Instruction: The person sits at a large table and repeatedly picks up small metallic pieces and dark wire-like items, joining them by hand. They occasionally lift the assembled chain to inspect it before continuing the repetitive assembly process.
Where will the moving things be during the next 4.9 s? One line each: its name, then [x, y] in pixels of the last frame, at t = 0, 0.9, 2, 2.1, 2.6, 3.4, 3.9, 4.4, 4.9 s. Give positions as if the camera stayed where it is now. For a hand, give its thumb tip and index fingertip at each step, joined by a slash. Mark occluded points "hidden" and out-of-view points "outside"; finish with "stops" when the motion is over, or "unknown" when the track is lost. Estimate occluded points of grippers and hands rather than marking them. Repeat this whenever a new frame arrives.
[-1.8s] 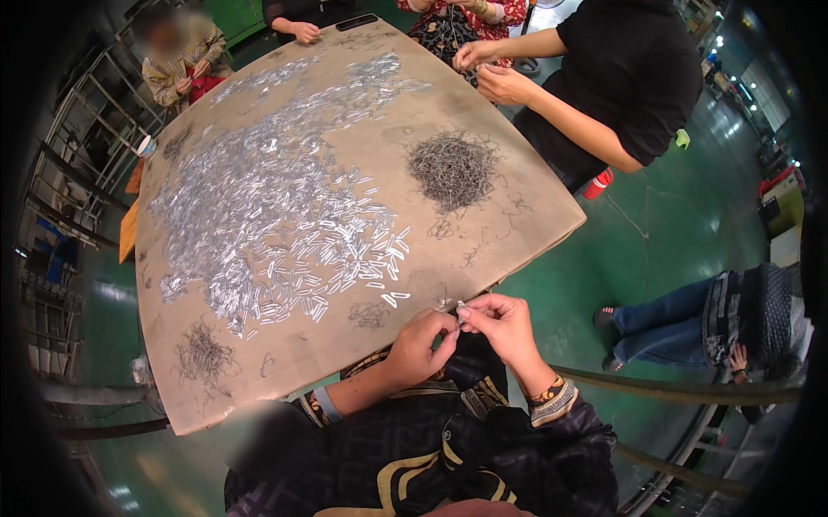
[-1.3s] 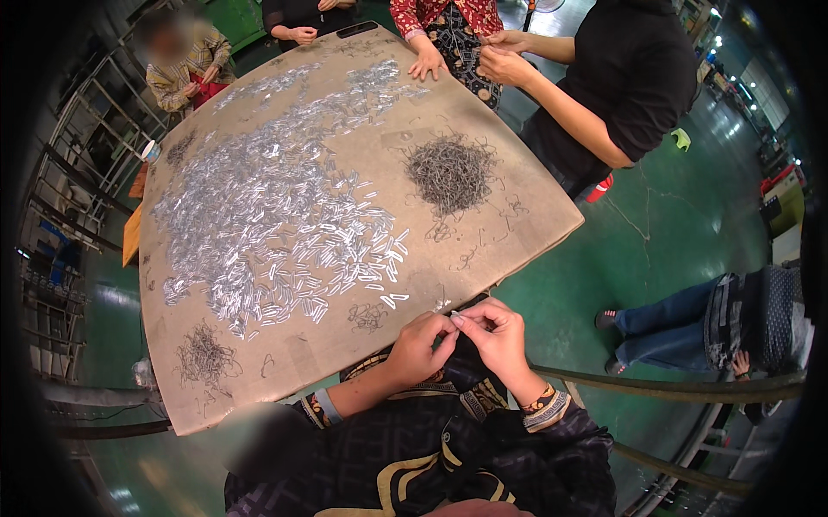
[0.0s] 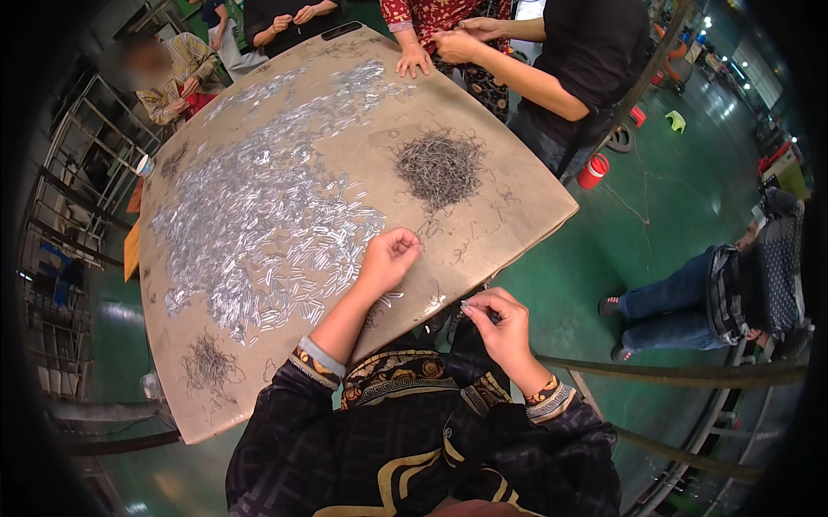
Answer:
chain of metal clips and wire hooks: [461, 308] [454, 309] [440, 344] [440, 345] [449, 327] [460, 321] [470, 317] [470, 314] [474, 303]
left hand: [420, 249]/[417, 249] [448, 312]/[443, 311] [439, 347]/[438, 343] [438, 347]/[437, 343] [445, 334]/[444, 330] [453, 333]/[453, 326] [464, 242]/[465, 235] [468, 238]/[465, 235] [469, 294]/[467, 291]
right hand: [466, 309]/[470, 301] [462, 315]/[463, 307] [404, 296]/[404, 293] [405, 298]/[405, 295] [448, 294]/[447, 290] [467, 323]/[466, 317] [478, 319]/[478, 313] [475, 316]/[475, 311] [481, 306]/[482, 302]

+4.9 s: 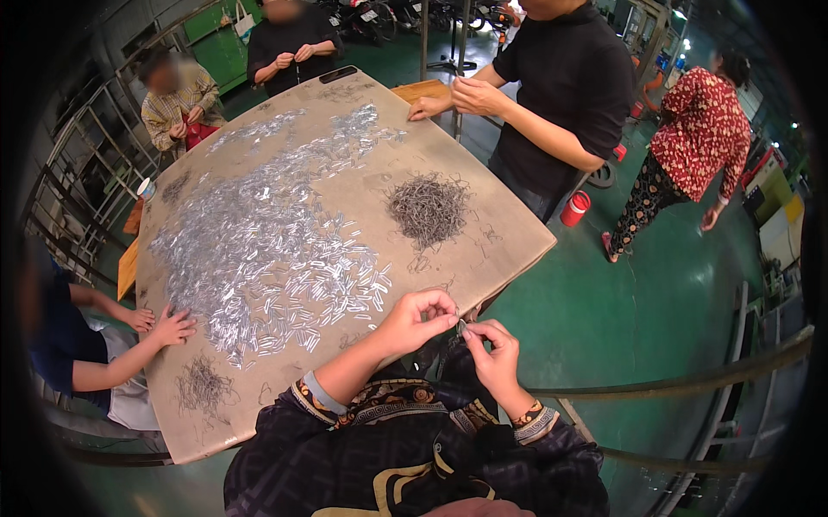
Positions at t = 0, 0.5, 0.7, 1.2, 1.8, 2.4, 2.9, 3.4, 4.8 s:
chain of metal clips and wire hooks: [461, 330] [464, 339] [481, 336] [552, 322] [660, 322] [714, 442] [722, 482] [723, 477] hidden
left hand: [455, 320]/[454, 318] [461, 325]/[456, 321] [466, 330]/[464, 321] [462, 335]/[462, 318] [446, 352]/[451, 339] [433, 347]/[440, 335] [431, 345]/[438, 335] [430, 344]/[437, 335] [395, 307]/[398, 300]
right hand: [466, 332]/[468, 328] [463, 338]/[465, 332] [462, 333]/[467, 327] [556, 299]/[563, 296] [769, 298]/[767, 295] unknown

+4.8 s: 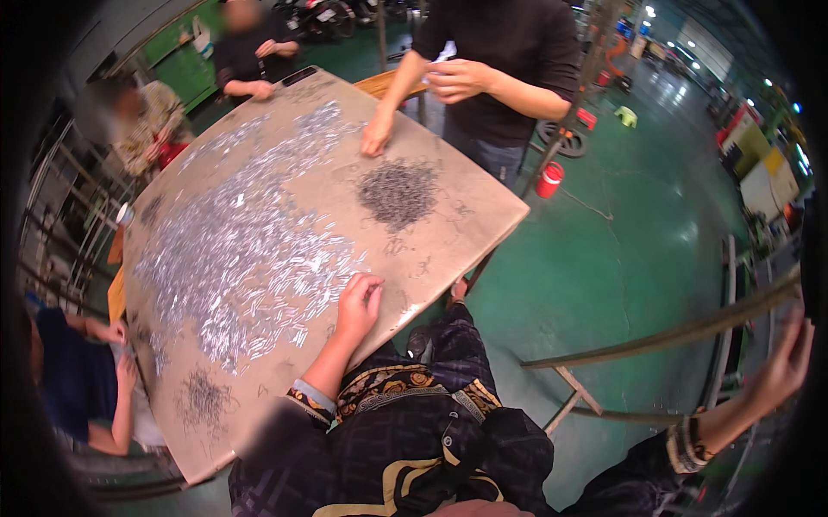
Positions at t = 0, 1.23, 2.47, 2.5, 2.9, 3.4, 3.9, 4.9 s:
tangled pile of dark wire hooks: [397, 194] [397, 194] [402, 192] [402, 193] [389, 182] [373, 175] stops
left hand: [378, 290]/[380, 283] [381, 255]/[382, 248] [395, 200]/[382, 174] [394, 200]/[382, 175] [380, 179]/[366, 165] [359, 175]/[345, 163] [363, 262]/[361, 261] [355, 286]/[353, 283]

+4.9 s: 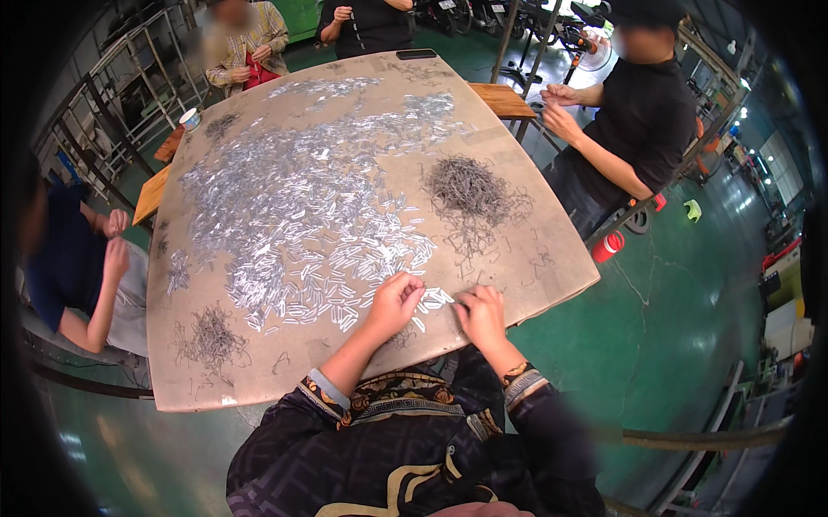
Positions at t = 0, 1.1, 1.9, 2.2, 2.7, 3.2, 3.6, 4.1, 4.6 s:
short chain of metal clips and wire hooks: hidden [441, 308] [438, 352] [440, 352] [472, 363] [477, 361] [487, 360] [484, 360] [473, 355]
left hand: [420, 292]/[419, 288] [436, 308]/[434, 308] [432, 358]/[428, 354] [432, 359]/[431, 356] [465, 370]/[464, 366] [468, 373]/[466, 369] [467, 294]/[463, 289] [474, 276]/[474, 272] [466, 353]/[464, 351]
right hand: [459, 308]/[460, 295] [449, 318]/[449, 312] [445, 305]/[445, 300] [450, 307]/[450, 302] [480, 352]/[478, 349] [480, 362]/[481, 358] [488, 364]/[489, 362] [485, 365]/[486, 364] [474, 364]/[476, 363]

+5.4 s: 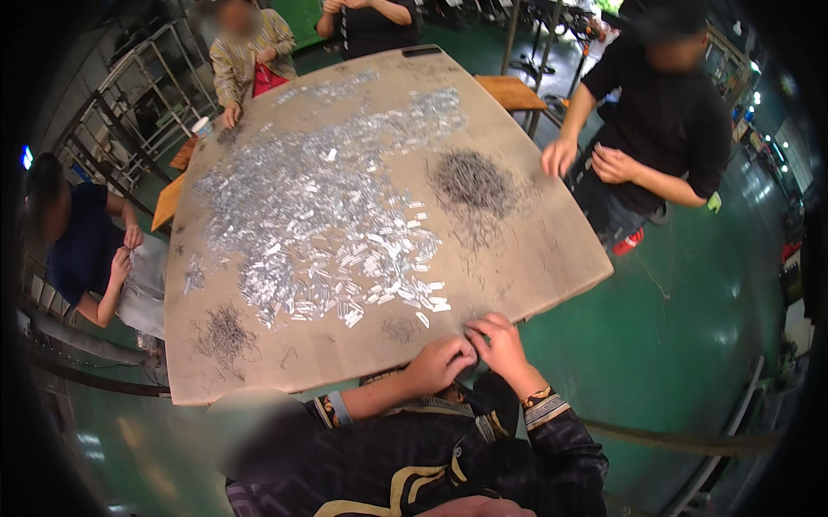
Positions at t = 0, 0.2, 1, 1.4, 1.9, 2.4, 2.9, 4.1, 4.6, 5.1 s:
short chain of metal clips and wire hooks: [474, 355] [474, 363] [475, 369] [475, 368] [480, 367] [493, 353] [493, 349] [493, 353] stops
left hand: [469, 361]/[467, 357] [470, 365]/[468, 360] [470, 369]/[468, 365] [470, 369]/[469, 364] [477, 367]/[474, 363] [486, 358]/[482, 354] [489, 359]/[482, 354] [487, 365]/[481, 360] [471, 293]/[474, 287] [470, 279]/[469, 277]
right hand: [471, 334]/[470, 326] [448, 317]/[449, 306] [443, 307]/[442, 300] [443, 305]/[444, 302] [485, 324]/[488, 319] [500, 342]/[499, 332] [495, 350]/[495, 346] [495, 353]/[497, 350] [504, 359]/[507, 354] [499, 361]/[501, 358]

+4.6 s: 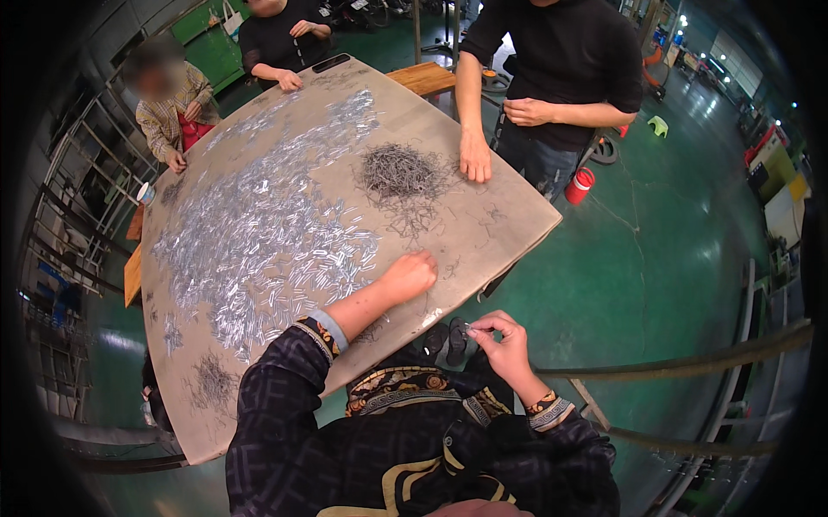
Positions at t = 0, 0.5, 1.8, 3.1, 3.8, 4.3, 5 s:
left hand: [426, 278]/[427, 271] [421, 266]/[420, 264] [395, 296]/[394, 293] [423, 272]/[423, 270] [435, 273]/[431, 269] [363, 309]/[362, 310] [457, 266]/[455, 266]

